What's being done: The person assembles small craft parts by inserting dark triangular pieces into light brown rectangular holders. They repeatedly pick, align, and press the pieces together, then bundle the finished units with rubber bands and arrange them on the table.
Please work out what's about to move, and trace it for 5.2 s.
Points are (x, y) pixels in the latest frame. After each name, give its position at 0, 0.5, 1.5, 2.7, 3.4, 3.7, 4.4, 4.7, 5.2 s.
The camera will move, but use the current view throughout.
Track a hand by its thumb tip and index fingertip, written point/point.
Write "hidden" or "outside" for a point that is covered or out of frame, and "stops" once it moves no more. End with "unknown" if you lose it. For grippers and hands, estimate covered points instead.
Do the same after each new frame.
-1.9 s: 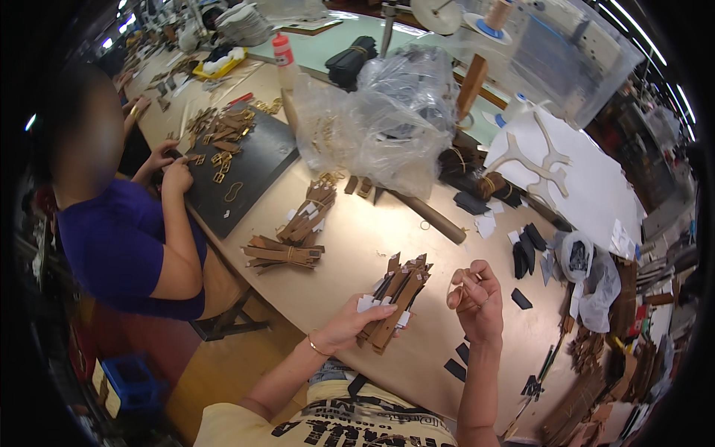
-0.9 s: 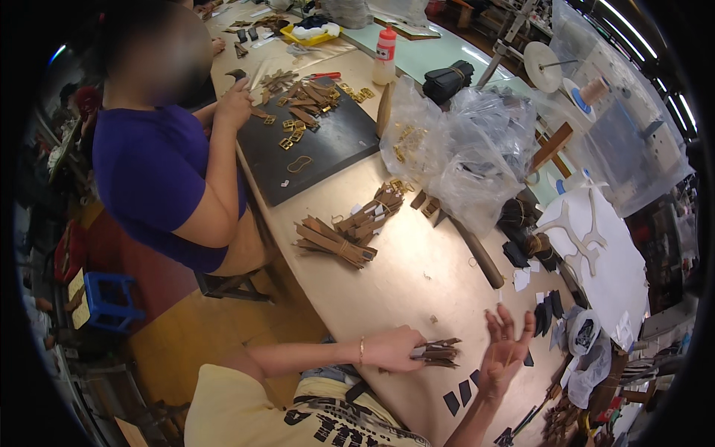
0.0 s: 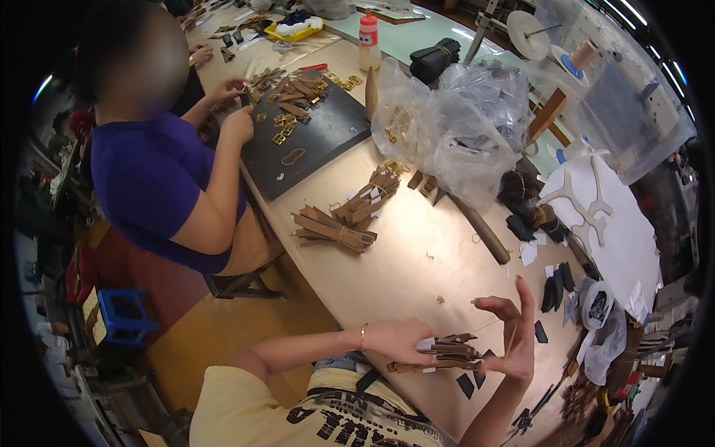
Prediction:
bundle of brown leather straps with white tags: (438, 353) (413, 287) (447, 331) (365, 280) (427, 321) (430, 321) (438, 334) (455, 309) (443, 303)
yellow rubber band: (512, 333) (457, 313) (484, 329) hidden (428, 318) (437, 314) (440, 330) (468, 308) (455, 300)
small white paper tag: hidden hidden hidden hidden hidden hidden (416, 351) (396, 334) (393, 337)
left hand: (435, 366)/(434, 356) (410, 305)/(422, 302) (433, 343)/(440, 335) (346, 263)/(372, 270) (416, 308)/(419, 315) (408, 308)/(416, 312) (406, 305)/(414, 299) (389, 319)/(392, 308) (370, 344)/(389, 337)
right hand: (472, 373)/(511, 273) (484, 332)/(476, 326) (470, 360)/(471, 287) (398, 289)/(396, 255) (440, 329)/(442, 298) (445, 322)/(452, 285) (463, 348)/(462, 320) (478, 311)/(484, 291) (456, 315)/(478, 296)

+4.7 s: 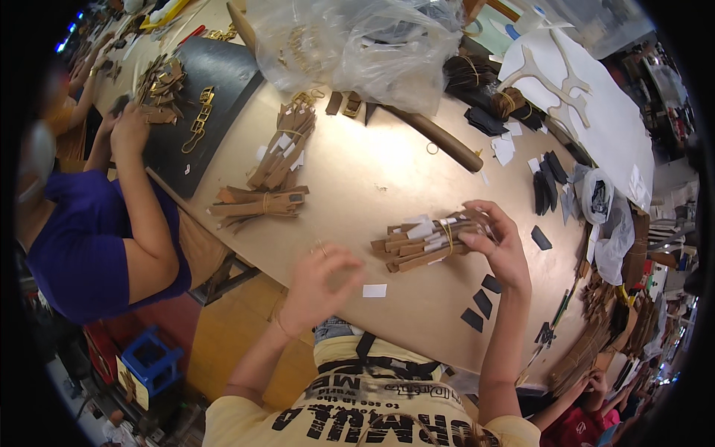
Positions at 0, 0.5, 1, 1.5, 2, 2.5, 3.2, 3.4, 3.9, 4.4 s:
bundle of brown leather straps with white tags: (433, 239) (416, 237) (416, 237) (427, 231) (428, 229) (430, 233) stops
yellow rubber band: (448, 236) (429, 232) (429, 232) (425, 227) (424, 227) (426, 230) (426, 232) (427, 231) (429, 232) hidden
small white paper tag: (374, 291) (374, 290) (386, 290) (419, 257) (422, 250) (425, 253) hidden hidden hidden hidden
left hand: (360, 277)/(359, 262) (354, 305)/(371, 292) (363, 299)/(381, 292) (395, 270)/(414, 260) (401, 263)/(417, 252) (399, 262)/(420, 252) (394, 260)/(414, 251) (387, 255)/(407, 245) (392, 259)/(402, 237) (429, 248)/(420, 198)
right hand: (461, 238)/(462, 210) (435, 250)/(455, 221) (415, 275)/(416, 257) (441, 243)/(435, 240) (447, 237)/(437, 235) (442, 253)/(438, 251) (414, 284)/(423, 259) (416, 280)/(420, 259) (433, 276)/(437, 261) (516, 284)/(519, 276)

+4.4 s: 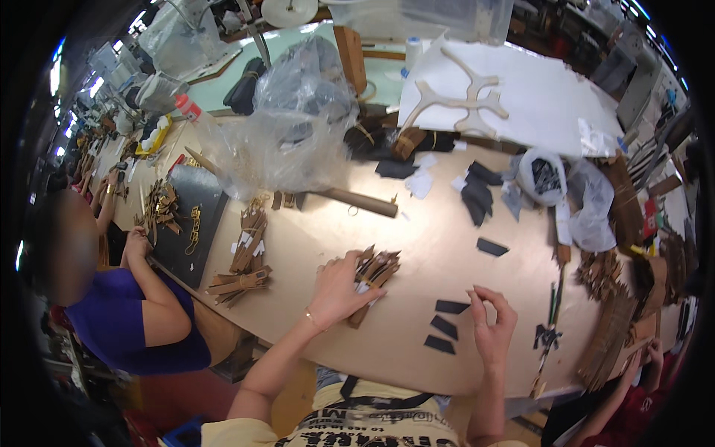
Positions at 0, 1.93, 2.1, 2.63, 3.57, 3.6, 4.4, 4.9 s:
bundle of brown leather straps with white tags: (371, 282) (296, 265) stops
bundle of tan leather strips: hidden hidden hidden (597, 253) (472, 328) (460, 332) (435, 312) (406, 273)
yellow rubber band: hidden hidden hidden hidden (470, 326) (459, 331) (432, 312) (408, 268)
left hand: (381, 292)/(362, 253) (234, 203)/(218, 152) (290, 164)/(288, 97) (424, 218)/(448, 182) (428, 355)/(441, 299) (433, 353)/(447, 295) (415, 324)/(419, 261) (399, 279)/(420, 271)

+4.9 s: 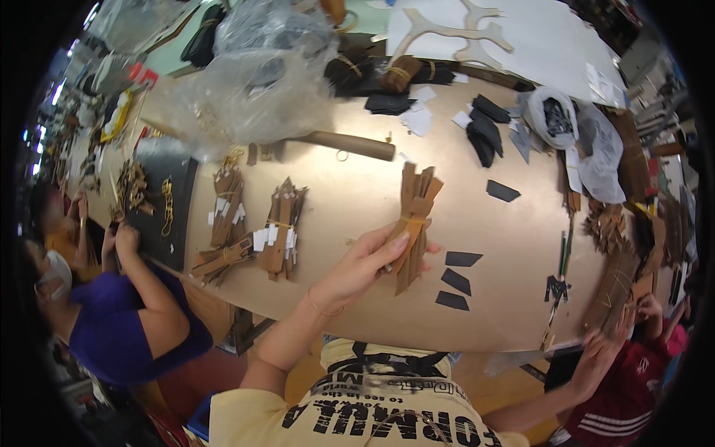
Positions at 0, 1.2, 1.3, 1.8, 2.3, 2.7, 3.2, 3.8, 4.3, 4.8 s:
bundle of tan leather strips: (413, 227) (429, 254) (428, 253) (426, 257) (416, 258) (385, 257) (386, 258) (395, 254) (403, 254) (415, 335)
yellow rubber band: (414, 220) (429, 248) (428, 249) (425, 251) (416, 253) (385, 265) (386, 256) (398, 252) (404, 252) hidden
left hand: (407, 236)/(427, 223) (434, 272)/(438, 257) (436, 273)/(435, 258) (437, 275)/(433, 259) (422, 278)/(429, 246) (383, 296)/(410, 263) (363, 268)/(394, 270) (392, 261)/(430, 252) (411, 266)/(427, 252) (403, 340)/(407, 340)
right hand: (594, 346)/(587, 347) (455, 250)/(448, 227) (451, 249)/(446, 228) (442, 246)/(442, 236) (442, 246)/(435, 226) (457, 207)/(445, 188) (464, 216)/(460, 194) (437, 272)/(434, 250) (427, 266)/(425, 243) (528, 188)/(533, 182)

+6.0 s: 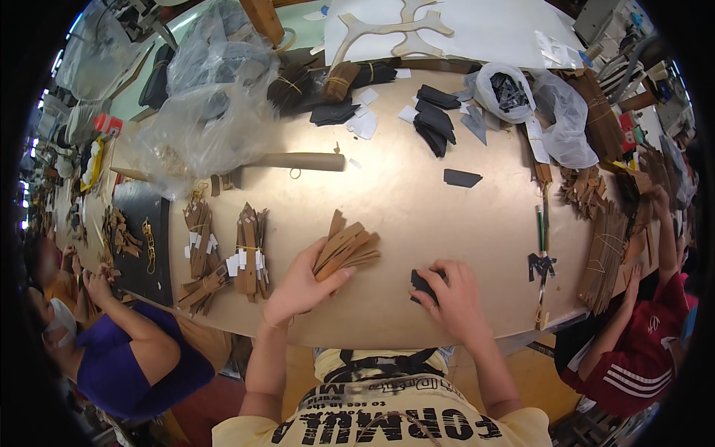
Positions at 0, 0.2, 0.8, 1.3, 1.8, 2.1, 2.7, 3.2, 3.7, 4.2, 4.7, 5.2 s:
bundle of tan leather strips: (338, 253) (356, 240) (360, 257) (356, 268) (331, 254) (315, 254) (290, 245) (289, 249) (323, 260) (354, 250) (341, 251) (351, 238)
black angled piece: (425, 279) (423, 303) stops
black angled piece: (423, 289) (423, 312) stops
black angled piece: (420, 298) (420, 321) stops
tan leather strip: hidden hidden hidden hidden (353, 241) (383, 210) (395, 231) (370, 238) (388, 267) (408, 264) (398, 266) (398, 266)
left hand: (353, 271)/(345, 244) (370, 243)/(387, 231) (375, 262)/(388, 257) (364, 272)/(381, 273) (358, 259)/(351, 241) (337, 259)/(333, 258) (312, 250)/(311, 245) (309, 254)/(309, 251) (344, 275)/(343, 268) (374, 256)/(374, 254) (363, 263)/(363, 253) (369, 258)/(349, 245)
right hand: (417, 294)/(422, 272) (419, 315)/(422, 293) (390, 258)/(380, 249) (379, 270)/(377, 238) (380, 246)/(378, 205) (406, 217)/(396, 190) (434, 250)/(423, 233) (373, 252)/(385, 236) (395, 272)/(409, 249) (388, 308)/(400, 267) (404, 277)/(413, 240) (432, 251)/(418, 238)

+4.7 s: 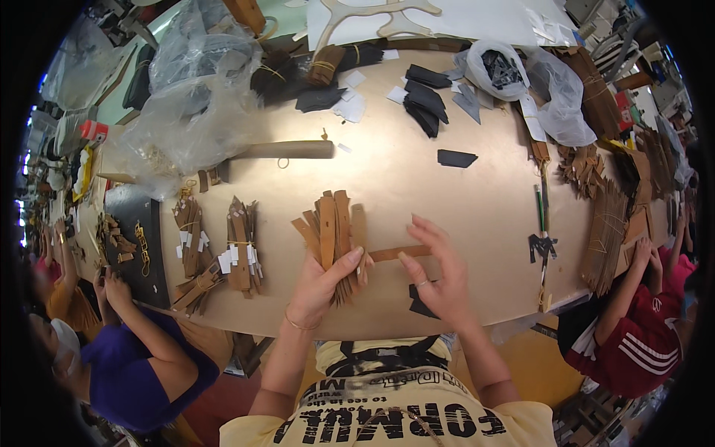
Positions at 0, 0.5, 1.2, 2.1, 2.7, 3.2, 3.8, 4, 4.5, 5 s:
bundle of tan leather strips: (334, 240) (345, 226) (328, 218) (351, 218) (352, 240) (311, 235) (323, 231) (326, 224) (307, 218) (350, 235)
tan leather strip: hidden (392, 237) (379, 228) (402, 232) (397, 234) (392, 236) (392, 236) (392, 236) (392, 236) hidden
tan leather strip: hidden hidden hidden hidden (391, 227) (409, 208) (393, 238) (393, 227) (396, 213) (406, 208)
left hand: (357, 251)/(357, 241) (365, 246)/(343, 233) (351, 220)/(351, 210) (367, 235)/(351, 216) (371, 248)/(381, 245) (343, 236)/(336, 237) (357, 241)/(339, 243) (359, 232)/(342, 230) (333, 210)/(337, 207) (349, 217)/(376, 205)
right hand: (401, 264)/(408, 225) (429, 236)/(414, 222) (388, 242)/(385, 215) (434, 235)/(435, 217) (388, 238)/(382, 235) (415, 212)/(409, 213) (438, 214)/(401, 205) (449, 200)/(414, 204) (427, 212)/(430, 198) (372, 250)/(380, 234)

